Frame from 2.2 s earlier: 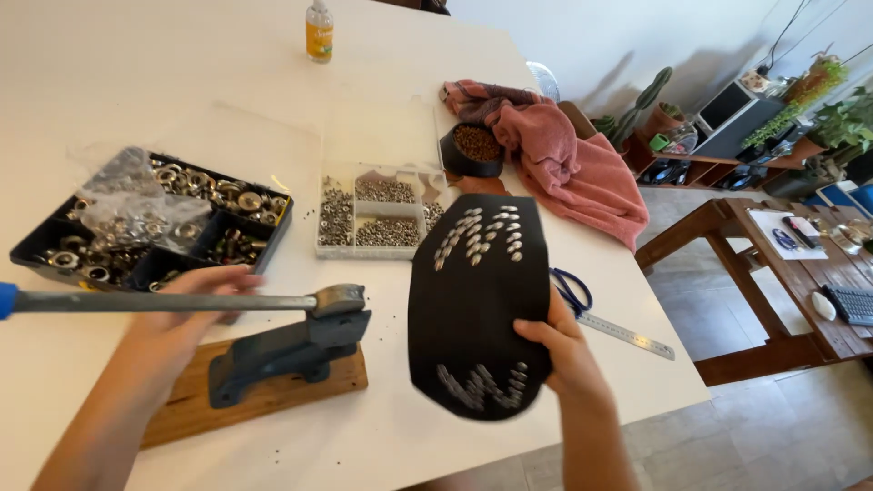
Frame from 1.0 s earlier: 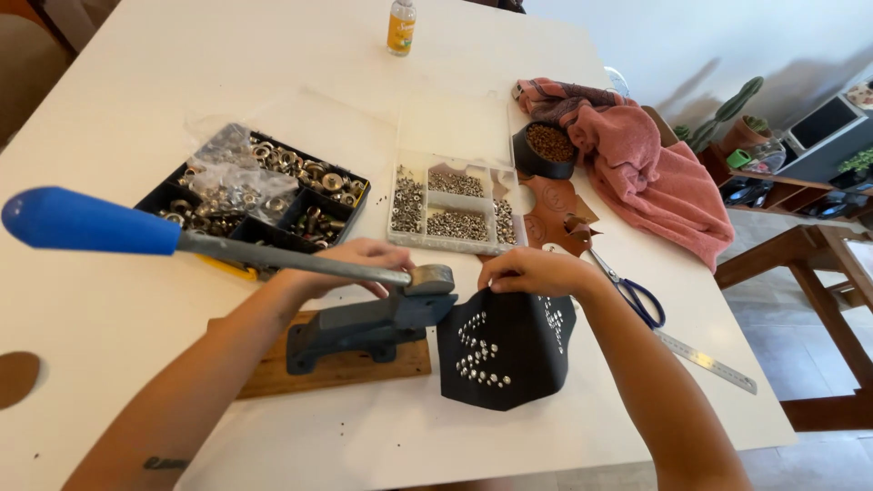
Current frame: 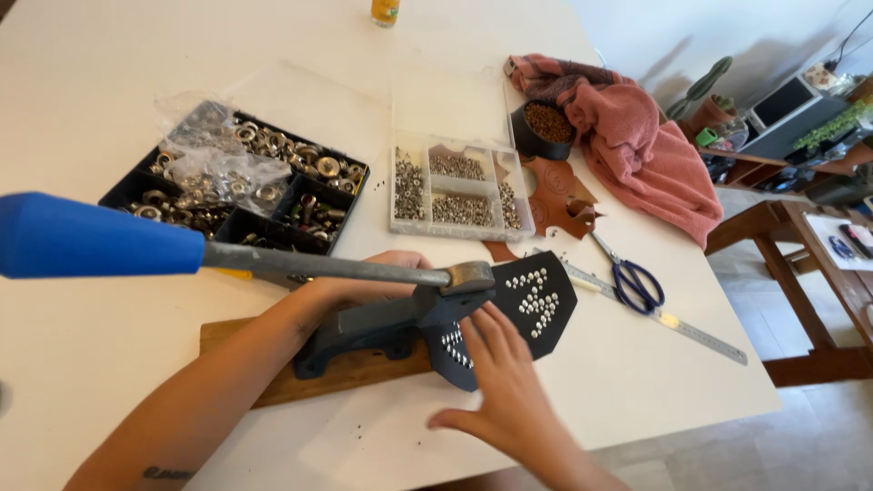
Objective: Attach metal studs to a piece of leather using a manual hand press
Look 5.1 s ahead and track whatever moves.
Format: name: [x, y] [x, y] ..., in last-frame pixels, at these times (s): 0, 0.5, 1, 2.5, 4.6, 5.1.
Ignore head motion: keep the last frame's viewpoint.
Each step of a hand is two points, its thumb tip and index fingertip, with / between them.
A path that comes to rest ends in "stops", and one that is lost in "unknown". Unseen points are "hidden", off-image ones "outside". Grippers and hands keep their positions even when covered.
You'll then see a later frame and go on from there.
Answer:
black studded leather piece: [502, 308] [506, 309] [514, 301] [497, 322] [487, 329] [487, 328]
hand press lever with blue handle: [239, 258] [239, 258] [239, 258] [684, 176] hidden hidden
left hand: [421, 292]/[431, 290] [445, 281]/[459, 275] [441, 288]/[454, 284] [425, 304]/[442, 295] [423, 295]/[425, 302] [423, 298]/[426, 304]
right hand: [434, 410]/[461, 316] [458, 336]/[451, 322] [456, 337]/[445, 322] outside unknown

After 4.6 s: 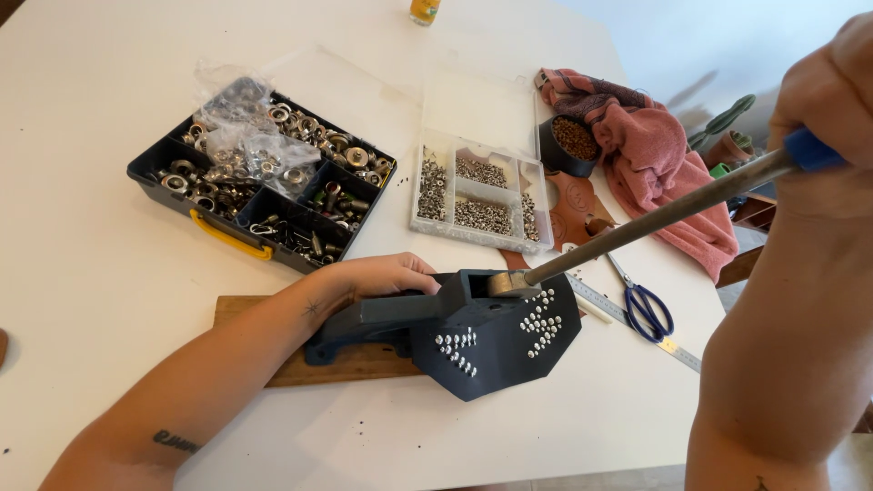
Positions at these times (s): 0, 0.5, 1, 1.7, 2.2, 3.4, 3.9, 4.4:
hand press lever with blue handle: hidden hidden [740, 230] [700, 256] [721, 184] hidden hidden hidden
left hand: [437, 298]/[438, 306] [437, 301]/[439, 308] [436, 297]/[445, 311] [438, 294]/[443, 305] [436, 295]/[454, 301] [436, 297]/[452, 291] [431, 295]/[451, 293] [427, 295]/[451, 282]

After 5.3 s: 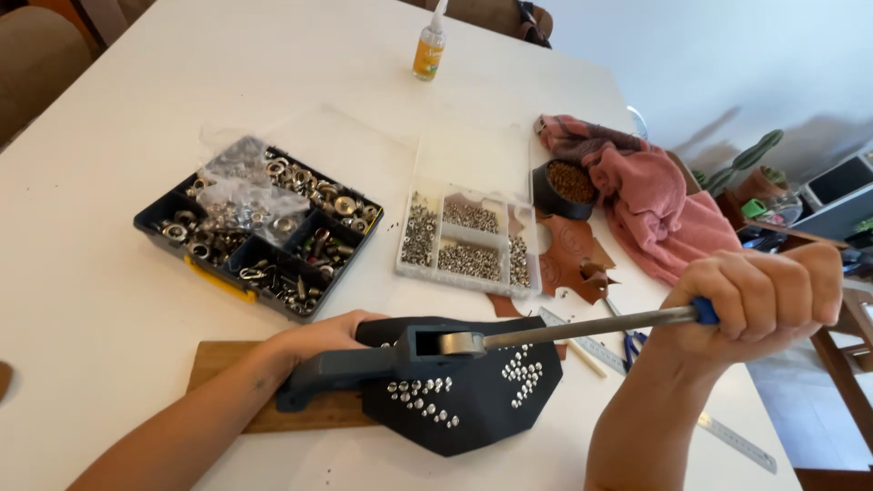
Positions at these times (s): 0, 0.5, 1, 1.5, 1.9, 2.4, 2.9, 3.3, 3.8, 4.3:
black studded leather piece: [471, 389] [470, 383] [467, 388] [471, 398] [470, 399] [465, 406] [455, 409] [460, 406] stops
hand press lever with blue handle: [652, 319] [665, 295] [592, 259] [593, 251] [604, 265] [617, 255] [623, 251] [683, 287] [671, 308] [658, 320]
left hand: [392, 358]/[411, 346] [398, 332]/[410, 330] [405, 335]/[417, 335] [411, 355]/[420, 363] [417, 355]/[426, 361] [413, 356]/[424, 367] [404, 363]/[414, 371] [404, 359]/[425, 366] [402, 363]/[407, 363] [405, 359]/[413, 361]
right hand: [838, 279]/[826, 319] outside [778, 77]/[830, 134] [862, 41]/[824, 139] [850, 88]/[864, 168] [823, 116]/[857, 174] [830, 138]/[868, 189] [840, 231]/[865, 264] outside/[860, 303] [821, 276]/[825, 318]

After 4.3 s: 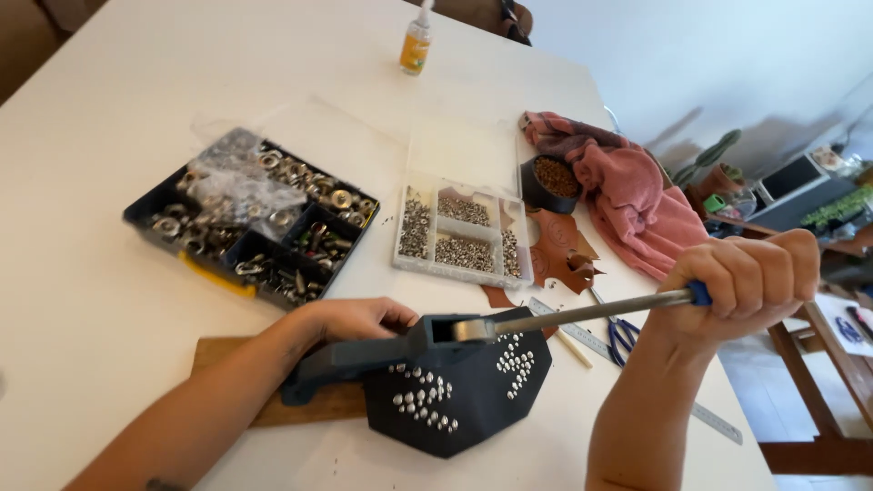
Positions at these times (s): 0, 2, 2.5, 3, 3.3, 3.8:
hand press lever with blue handle: [651, 301] [669, 281] [676, 269] [689, 260] [664, 285] [649, 303]
right hand: [796, 258]/[798, 295] [796, 252]/[802, 274] [801, 220]/[820, 243] [779, 216]/[809, 228] [803, 248]/[804, 280] [802, 260]/[800, 302]

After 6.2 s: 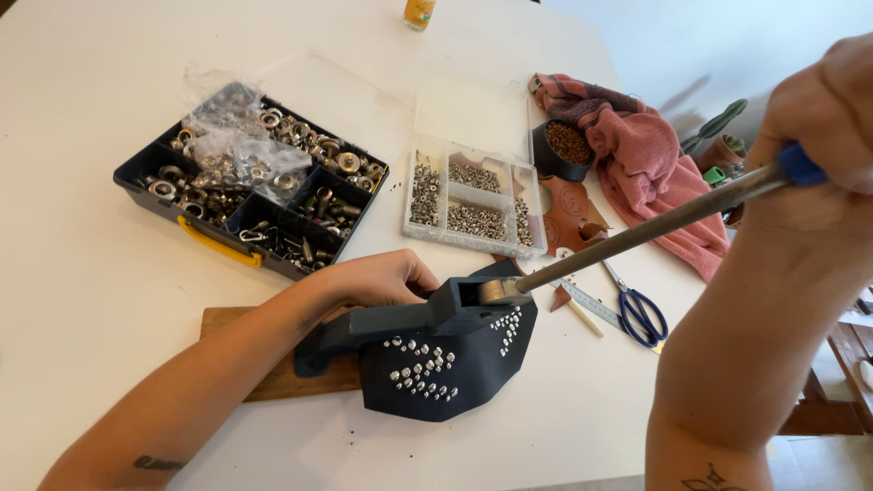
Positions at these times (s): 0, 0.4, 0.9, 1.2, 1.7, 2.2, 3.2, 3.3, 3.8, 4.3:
black studded leather piece: [458, 356] [463, 357] [464, 354] [467, 360] [464, 362] [471, 362] [498, 341] [522, 324] [578, 396] [546, 463]
hand press lever with blue handle: [728, 195] [732, 202] [708, 235] [701, 256] [679, 264] [208, 95] [272, 249] stops
left hand: [440, 317]/[438, 327] [435, 324]/[445, 326] [432, 323]/[442, 326] [437, 315]/[443, 324] [427, 308]/[432, 319] [442, 300]/[447, 312] [432, 296]/[449, 292] [443, 289]/[459, 280] [295, 377]/[337, 370] [512, 446]/[521, 397]
right hand: [859, 171]/outside outside outside outside [859, 205]/[860, 251] outside [552, 337]/[544, 317] [571, 341]/[570, 319] [568, 434]/[586, 420] [585, 482]/[535, 435]

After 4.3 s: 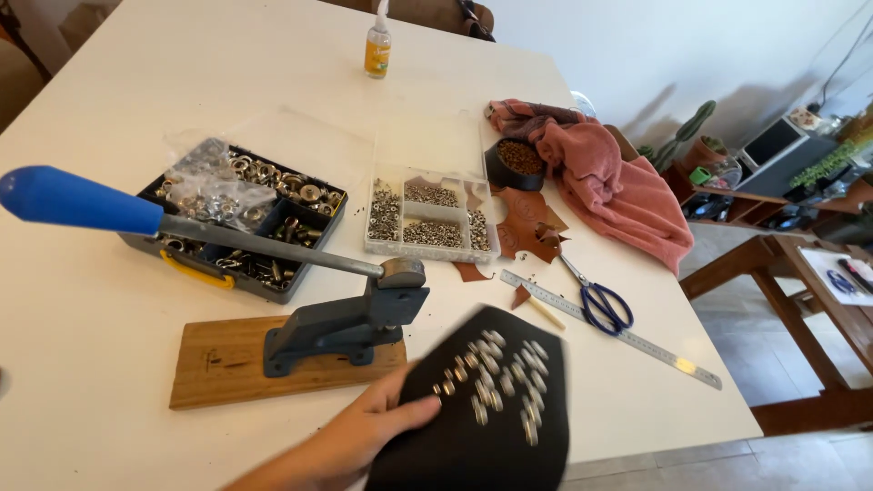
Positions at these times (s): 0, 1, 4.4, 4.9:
black studded leather piece: [471, 423] [397, 403] [389, 417] [388, 408]
left hand: [435, 407]/[454, 370] [360, 365]/[358, 378] [367, 340]/[371, 310] [369, 346]/[368, 313]
right hand: [533, 455]/[491, 419] [428, 260]/[419, 250] unknown

